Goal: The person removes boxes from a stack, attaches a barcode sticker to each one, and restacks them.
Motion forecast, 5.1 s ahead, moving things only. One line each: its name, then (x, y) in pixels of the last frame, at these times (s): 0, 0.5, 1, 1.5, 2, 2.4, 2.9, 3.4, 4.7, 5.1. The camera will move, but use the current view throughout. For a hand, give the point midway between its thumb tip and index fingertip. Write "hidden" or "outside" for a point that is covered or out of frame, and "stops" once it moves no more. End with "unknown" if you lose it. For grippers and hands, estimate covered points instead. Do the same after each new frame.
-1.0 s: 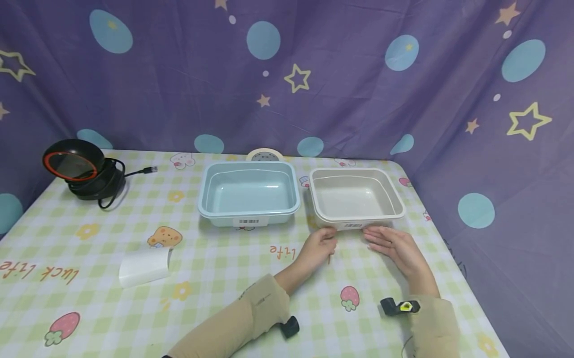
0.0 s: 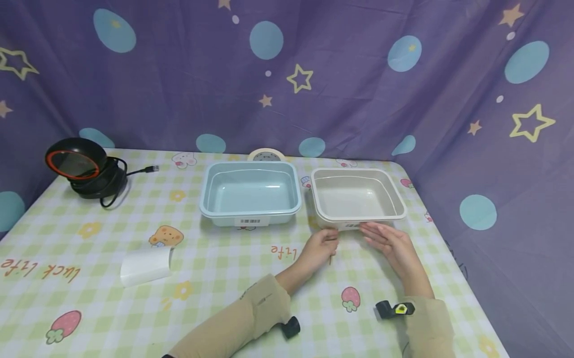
left hand: (332, 238) (332, 237) (331, 238) (333, 236) (333, 235) (330, 234) (329, 233) (327, 230) (212, 176) (199, 187)
right hand: (365, 225) (371, 225) (356, 225) (346, 225) (348, 224) (360, 222) (396, 222) (404, 209) (392, 205) (389, 206)

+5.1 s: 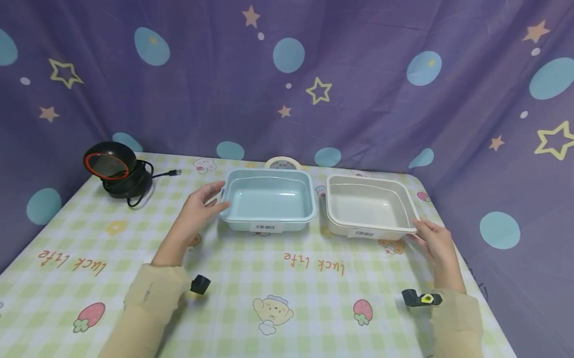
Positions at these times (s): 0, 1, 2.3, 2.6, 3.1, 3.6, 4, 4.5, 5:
white plastic box: (370, 207) (378, 208) (356, 179) (344, 179) (324, 184) (312, 191) (310, 193) (310, 197) (310, 198)
light blue plastic box: (268, 200) (268, 200) (287, 207) (297, 209) (306, 216) (308, 231) stops
left hand: (219, 191) (221, 198) (241, 204) (251, 207) (262, 211) stops
right hand: (405, 217) (415, 226) (398, 196) (388, 194) (369, 193) (357, 198) (356, 201) (353, 205) (351, 204)

